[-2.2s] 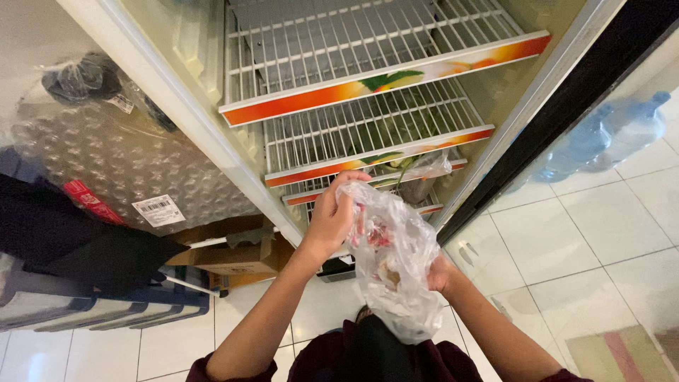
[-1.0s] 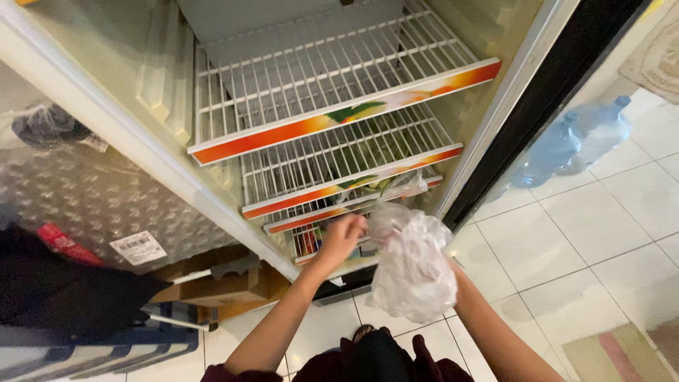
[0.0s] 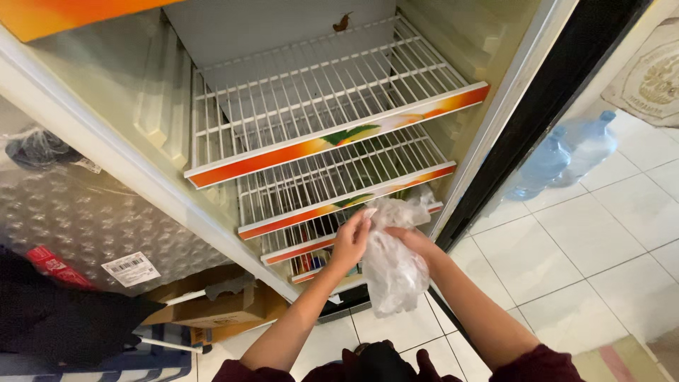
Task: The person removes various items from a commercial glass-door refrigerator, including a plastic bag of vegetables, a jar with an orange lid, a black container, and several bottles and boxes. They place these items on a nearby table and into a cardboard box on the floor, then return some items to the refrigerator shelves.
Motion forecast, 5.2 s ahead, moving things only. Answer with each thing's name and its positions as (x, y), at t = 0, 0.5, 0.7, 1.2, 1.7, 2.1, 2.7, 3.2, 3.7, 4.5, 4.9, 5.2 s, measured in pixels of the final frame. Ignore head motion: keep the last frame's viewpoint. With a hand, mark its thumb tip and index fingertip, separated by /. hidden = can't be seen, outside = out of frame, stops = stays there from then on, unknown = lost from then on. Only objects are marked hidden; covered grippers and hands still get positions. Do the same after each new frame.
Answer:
white plastic bag with red and pale food: (395, 260) (396, 243) (388, 227) (373, 204) (371, 189) (361, 185) (361, 187) (335, 194) (332, 197) (334, 193) (332, 194) (340, 194)
clear bag of green vegetables: (382, 175) (382, 175) (382, 175) (382, 175) (382, 175) (382, 175) (377, 202) (353, 195) (340, 189) (348, 195) stops
small clear bag of orange food: (420, 202) (420, 202) (420, 202) (420, 202) (420, 202) (420, 202) hidden hidden (387, 175) (390, 173) (394, 176) (408, 192)
left hand: (369, 222)/(369, 209) (368, 237)/(370, 223) (363, 237)/(359, 220) (361, 230)/(367, 217) (352, 242)/(357, 239) (364, 233)/(357, 216) (354, 218)/(348, 211) (330, 223)/(324, 217) (326, 230)/(314, 221) (335, 226)/(318, 216) (339, 222)/(315, 211) (336, 227)/(325, 219)
right hand: (388, 230)/(378, 233) (386, 204)/(380, 209) (389, 199)/(384, 201) (361, 218)/(363, 211) (366, 191)/(366, 185) (393, 207)/(391, 199) (392, 184)/(397, 181) (365, 175)/(370, 170) (391, 179)/(396, 175) (389, 180)/(394, 173) (400, 183)/(404, 178) (420, 199)/(428, 188)

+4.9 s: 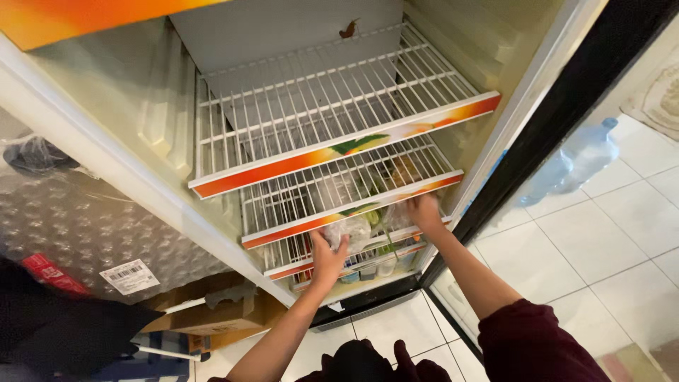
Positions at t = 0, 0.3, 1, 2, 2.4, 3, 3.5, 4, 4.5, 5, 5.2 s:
white plastic bag with red and pale food: (339, 207) (349, 208) (339, 199) (339, 199) (339, 199) (339, 199) (344, 200) (345, 213) (345, 211) (351, 201) (353, 203)
clear bag of green vegetables: (371, 212) (371, 212) (371, 212) (371, 212) (371, 212) (361, 238) (361, 239) (354, 250) (351, 246) (350, 249) (355, 253)
small clear bag of orange food: (403, 191) (418, 206) (370, 229) (364, 175) (362, 181) (362, 181) (364, 186) (360, 195) (362, 194) (369, 184) (369, 184)
left hand: (346, 235)/(321, 223) (343, 241)/(332, 232) (345, 248)/(343, 236) (340, 273)/(345, 274) (336, 261)/(317, 248) (341, 233)/(325, 228) (340, 237)/(335, 227) (347, 248)/(320, 230) (347, 256)/(337, 227) (348, 258)/(330, 230) (344, 260)/(334, 236)
right hand: (406, 194)/(409, 189) (427, 212)/(435, 201) (375, 240)/(379, 231) (365, 195)/(369, 191) (391, 219)/(390, 211) (385, 204)/(384, 198) (387, 222)/(390, 208) (385, 264)/(369, 239) (338, 245)/(380, 213) (375, 227)/(381, 208) (383, 224)/(384, 206)

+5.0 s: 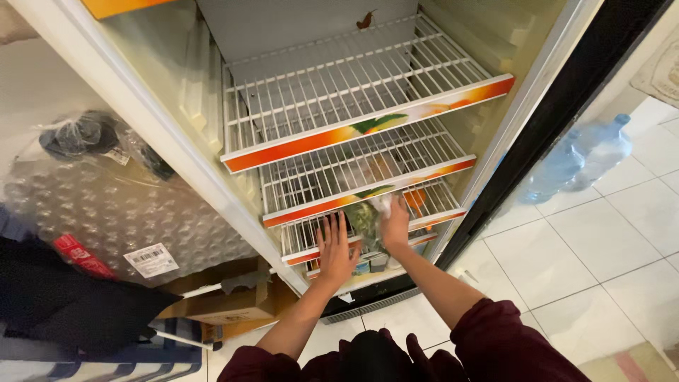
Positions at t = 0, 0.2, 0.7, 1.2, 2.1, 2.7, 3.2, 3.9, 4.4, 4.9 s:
white plastic bag with red and pale food: (363, 180) (365, 182) (366, 186) (371, 187) (376, 191) (373, 214) (359, 222) (380, 226) (414, 268) (426, 273)
clear bag of green vegetables: (363, 220) (368, 223) (369, 233) (375, 233) (380, 234) (383, 252) (371, 245) (376, 262) (423, 306) (439, 313)
small clear bag of orange food: (380, 169) (379, 169) (380, 175) (381, 176) (385, 178) (380, 199) (359, 203) (366, 199) (396, 240) (408, 244)
left hand: (359, 240)/(342, 213) (356, 243)/(346, 220) (360, 255)/(357, 247) (326, 216)/(334, 219) (327, 202)/(336, 203) (326, 199)/(334, 198) (325, 194)/(332, 201) (328, 203)/(334, 211) (342, 188)/(348, 191) (343, 183)/(350, 187)
right hand: (385, 212)/(390, 194) (393, 210)/(394, 192) (396, 218)/(394, 198) (389, 220)/(392, 200) (394, 224)/(393, 203) (396, 255)/(384, 232) (385, 258)/(372, 237) (431, 234)/(422, 208) (460, 272)/(448, 246) (470, 277)/(458, 248)

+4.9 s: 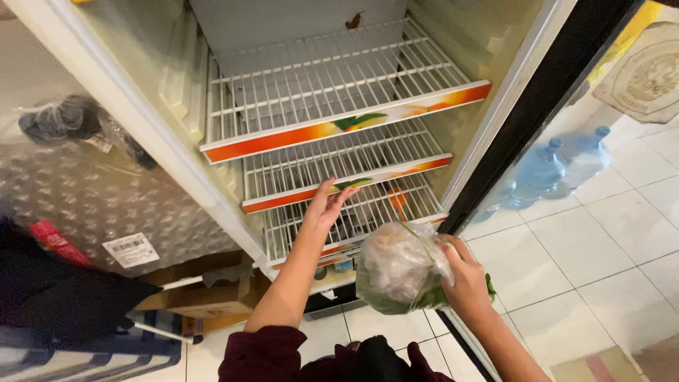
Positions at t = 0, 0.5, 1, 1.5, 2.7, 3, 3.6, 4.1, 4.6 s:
white plastic bag with red and pale food: (398, 262) (415, 273) (433, 285) (419, 266) hidden hidden hidden hidden hidden
clear bag of green vegetables: (403, 296) (420, 308) (431, 319) (417, 298) outside outside hidden hidden hidden
small clear bag of orange food: (387, 237) (405, 246) (421, 257) (409, 240) outside hidden hidden hidden hidden
white wire shelf with orange trim: (350, 218) (352, 214) (342, 204) (336, 199) stops
left hand: (332, 178)/(339, 182) (362, 241)/(372, 226) (353, 220)/(359, 213) (366, 215)/(364, 197) outside outside unknown
right hand: (447, 271)/(437, 243) (469, 282)/(461, 253) (474, 293)/(468, 264) (455, 274)/(447, 248) outside outside unknown

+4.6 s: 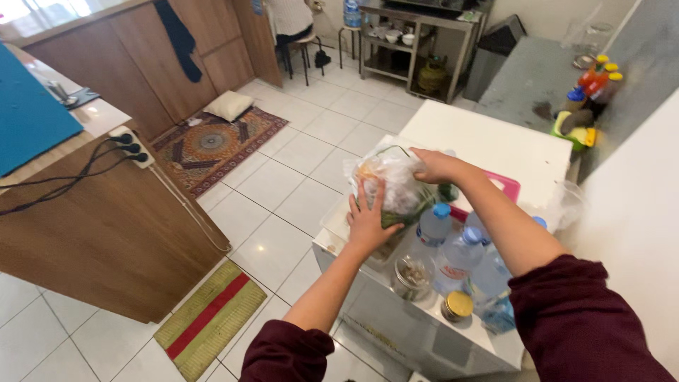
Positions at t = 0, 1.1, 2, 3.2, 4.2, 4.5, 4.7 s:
white plastic bag with red and pale food: (390, 183) (411, 189) (411, 189) hidden hidden hidden hidden
small clear bag of orange food: (367, 171) (383, 175) (383, 175) hidden hidden hidden hidden
left hand: (402, 229)/(381, 181) (401, 226)/(378, 176) (295, 286)/(248, 256) outside outside outside outside
right hand: (413, 176)/(410, 148) (409, 187)/(395, 140) (262, 277)/(241, 251) outside outside outside outside

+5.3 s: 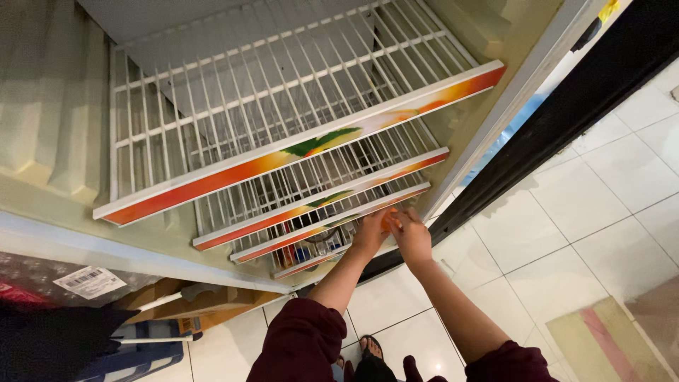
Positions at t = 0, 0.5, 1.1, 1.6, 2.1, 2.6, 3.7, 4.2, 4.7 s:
squeeze bottle with orange cap: (389, 222) (389, 222) (383, 219) (397, 218) (417, 262) (437, 259) (439, 262) (438, 270) (440, 285)
left hand: (391, 234)/(393, 206) (389, 232)/(392, 205) (388, 231)/(375, 201) (344, 218)/(339, 203) (346, 199)/(336, 186) (350, 182)/(344, 174) (381, 195)/(372, 188) (383, 211)/(378, 214) (382, 209)/(388, 210)
right hand: (391, 223)/(392, 216) (392, 220)/(393, 217) (375, 244)/(395, 203) (384, 231)/(404, 205) (404, 281)/(424, 245) (419, 279)/(443, 245) (419, 281)/(445, 245) (416, 287)/(438, 250) (418, 300)/(440, 261)

